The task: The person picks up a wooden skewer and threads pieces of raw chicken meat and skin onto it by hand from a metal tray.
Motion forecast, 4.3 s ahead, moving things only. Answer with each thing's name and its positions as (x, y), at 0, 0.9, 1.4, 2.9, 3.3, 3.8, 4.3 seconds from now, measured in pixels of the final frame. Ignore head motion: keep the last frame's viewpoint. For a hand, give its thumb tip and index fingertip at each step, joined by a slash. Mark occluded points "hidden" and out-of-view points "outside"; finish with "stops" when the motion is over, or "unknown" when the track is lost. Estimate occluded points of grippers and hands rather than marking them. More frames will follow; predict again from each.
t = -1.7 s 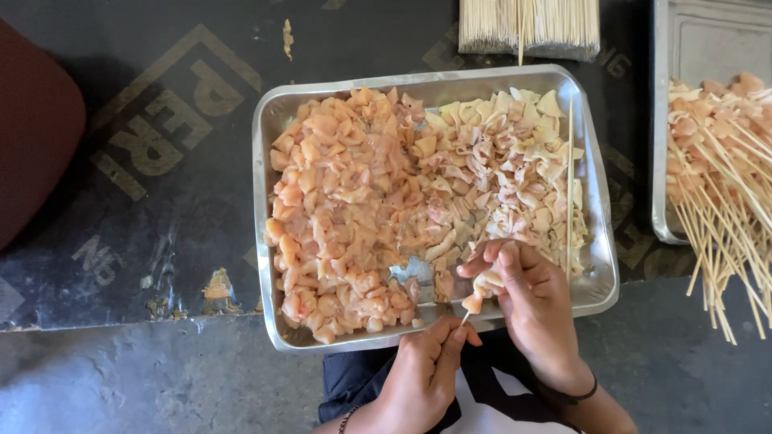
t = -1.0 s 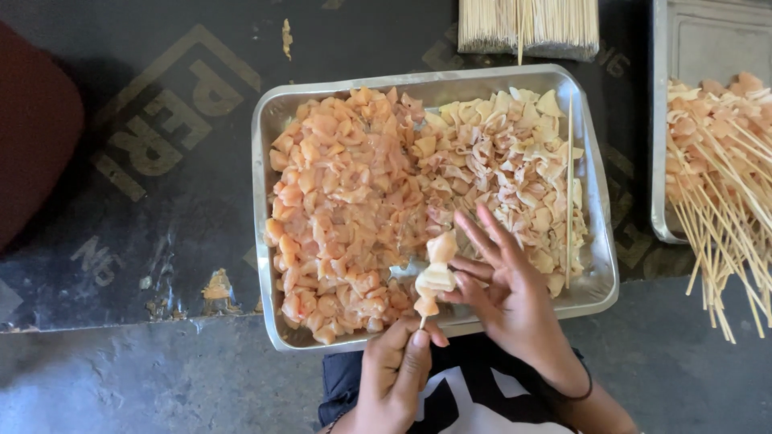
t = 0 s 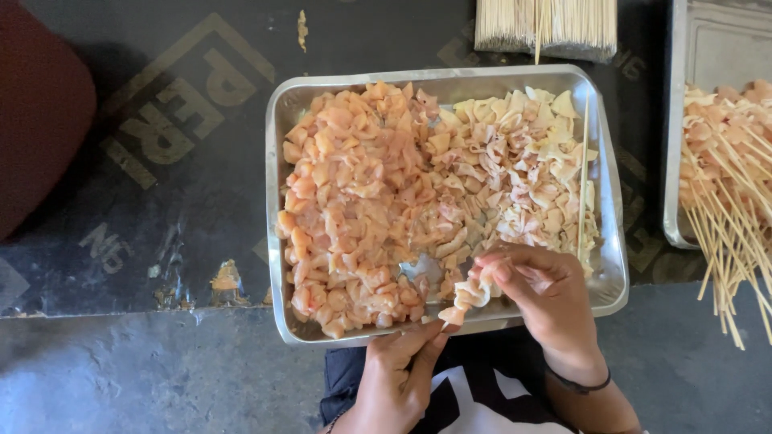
wooden skewer threaded with chicken and skin: (458, 310) (467, 312) (464, 311) (474, 323) (479, 327) stops
pink raw chicken chunk: (490, 272) (500, 270) (492, 265) (533, 272) (537, 269) (532, 266) (531, 251)
left hand: (441, 336)/(449, 326) (445, 346)/(467, 362) (441, 344)/(464, 366) (447, 358)/(462, 374) (451, 360)/(463, 382) stops
right hand: (498, 268)/(487, 261) (509, 280)/(492, 244) (509, 279)/(487, 251) (539, 283)/(525, 279) (550, 288)/(530, 263) (531, 275)/(519, 271) (552, 244)/(517, 255)

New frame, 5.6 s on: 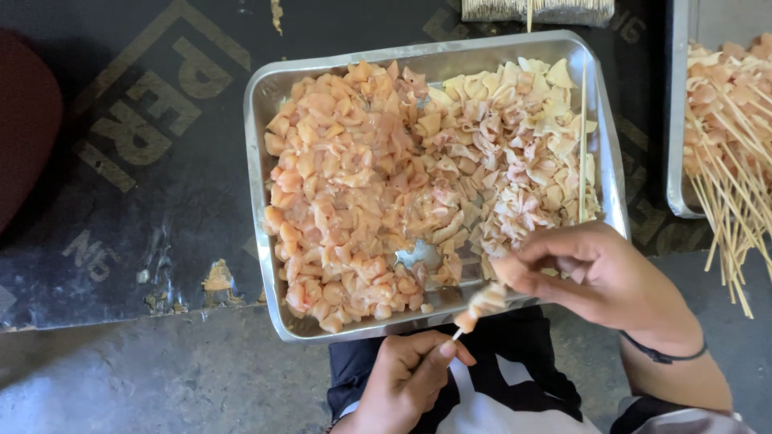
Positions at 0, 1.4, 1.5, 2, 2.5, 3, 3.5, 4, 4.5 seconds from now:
wooden skewer threaded with chicken and skin: (474, 313) (480, 322) (481, 323) (474, 322) (460, 315) (460, 311) (462, 305) (452, 301) (446, 289)
pink raw chicken chunk: (509, 269) (525, 276) (527, 278) (504, 282) (492, 270) (484, 275) (488, 261) (474, 254) (463, 236)
left hand: (450, 346)/(466, 367) (454, 356)/(468, 377) (457, 358)/(468, 377) (453, 357)/(466, 377) (437, 349)/(460, 368) (442, 346)/(464, 364) (444, 339)/(464, 352) (434, 339)/(457, 363) (435, 326)/(458, 339)
right hand: (514, 291)/(502, 274) (536, 291)/(517, 283) (541, 296)/(519, 286) (520, 302)/(501, 297) (506, 271)/(470, 264) (489, 269)/(466, 279) (485, 262)/(461, 245) (540, 243)/(462, 231) (463, 261)/(439, 269)

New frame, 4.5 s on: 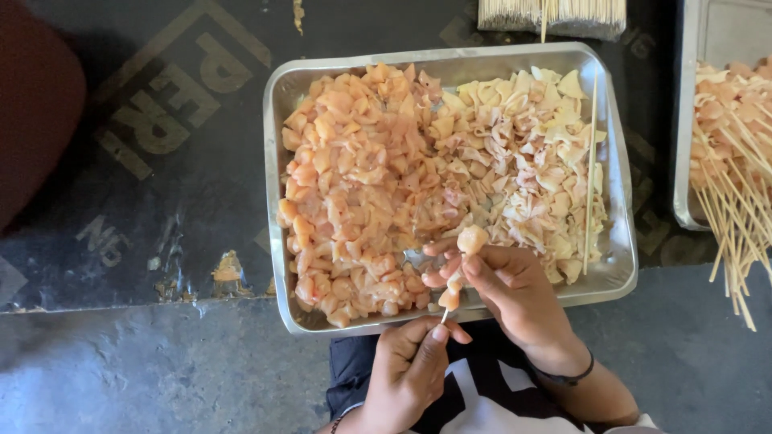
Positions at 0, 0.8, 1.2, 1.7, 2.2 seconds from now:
wooden skewer threaded with chicken and skin: (452, 292) (447, 282) (454, 285) (460, 292) (405, 279)
pink raw chicken chunk: (472, 240) (461, 229) (472, 234) (484, 242) (395, 218)
left hand: (440, 329)/(462, 342) (433, 321)/(456, 339) (439, 323)/(463, 342) (447, 327)/(468, 347) (407, 317)/(432, 317)
right hand: (472, 265)/(447, 271) (457, 289)/(432, 259) (499, 248)/(460, 230) (486, 246)/(463, 247) (507, 281)/(466, 230)

